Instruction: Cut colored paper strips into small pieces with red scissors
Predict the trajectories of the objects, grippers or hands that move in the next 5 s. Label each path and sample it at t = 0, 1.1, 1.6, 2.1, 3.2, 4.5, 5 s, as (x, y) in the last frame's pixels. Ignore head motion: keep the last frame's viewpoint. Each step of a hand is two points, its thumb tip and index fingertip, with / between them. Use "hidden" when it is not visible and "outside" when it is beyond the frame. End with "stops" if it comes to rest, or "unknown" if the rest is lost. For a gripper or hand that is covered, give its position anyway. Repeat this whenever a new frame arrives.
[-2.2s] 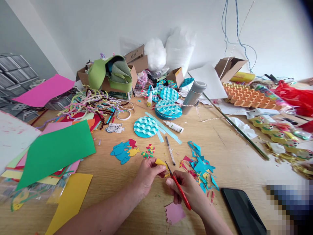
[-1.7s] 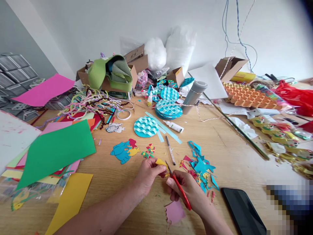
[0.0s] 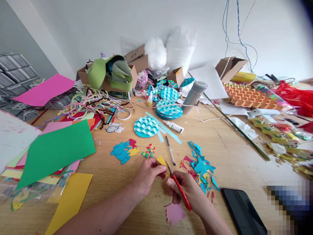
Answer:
small yellow paper piece: (161, 161) (163, 161) (164, 161) (166, 159) (169, 161) (172, 167) (173, 171)

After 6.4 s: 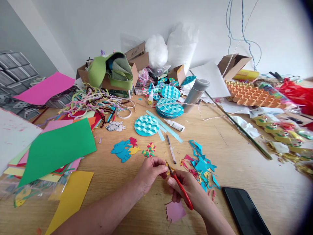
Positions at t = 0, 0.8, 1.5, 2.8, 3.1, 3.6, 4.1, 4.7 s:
red scissors: (180, 187) (181, 187) (181, 187) (188, 179) (190, 176) (191, 173) stops
small yellow paper piece: (172, 171) hidden hidden (165, 169) stops
left hand: (169, 168)/(165, 168) (168, 167)/(165, 167) (167, 167)/(165, 167) (160, 182)/(160, 183) (146, 179)/(149, 185) (139, 175)/(145, 179) (134, 176)/(143, 183) (129, 180)/(138, 188)
right hand: (165, 181)/(171, 187) (164, 182)/(172, 187) (165, 181)/(173, 187) (172, 171)/(182, 180) (175, 168)/(183, 178) (177, 164)/(183, 173) stops

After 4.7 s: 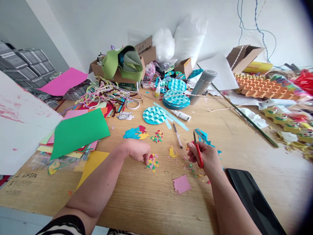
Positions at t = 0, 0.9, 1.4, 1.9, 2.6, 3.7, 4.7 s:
red scissors: (198, 151) (198, 150) (191, 155) (191, 152) (198, 152) (190, 157) (190, 157)
small yellow paper piece: (172, 151) (172, 151) (172, 151) (175, 148) (178, 143) (174, 130) (177, 138)
right hand: (186, 144)/(190, 152) (186, 143)/(191, 153) (181, 148)/(186, 150) (186, 145)/(189, 148) (185, 144)/(187, 145) (176, 151)/(184, 159) (176, 151)/(183, 159)

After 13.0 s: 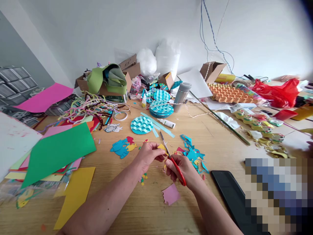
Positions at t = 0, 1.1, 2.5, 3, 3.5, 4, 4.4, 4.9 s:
small yellow paper piece: (162, 147) (163, 147) (165, 146) (166, 147) (167, 147) (168, 149) stops

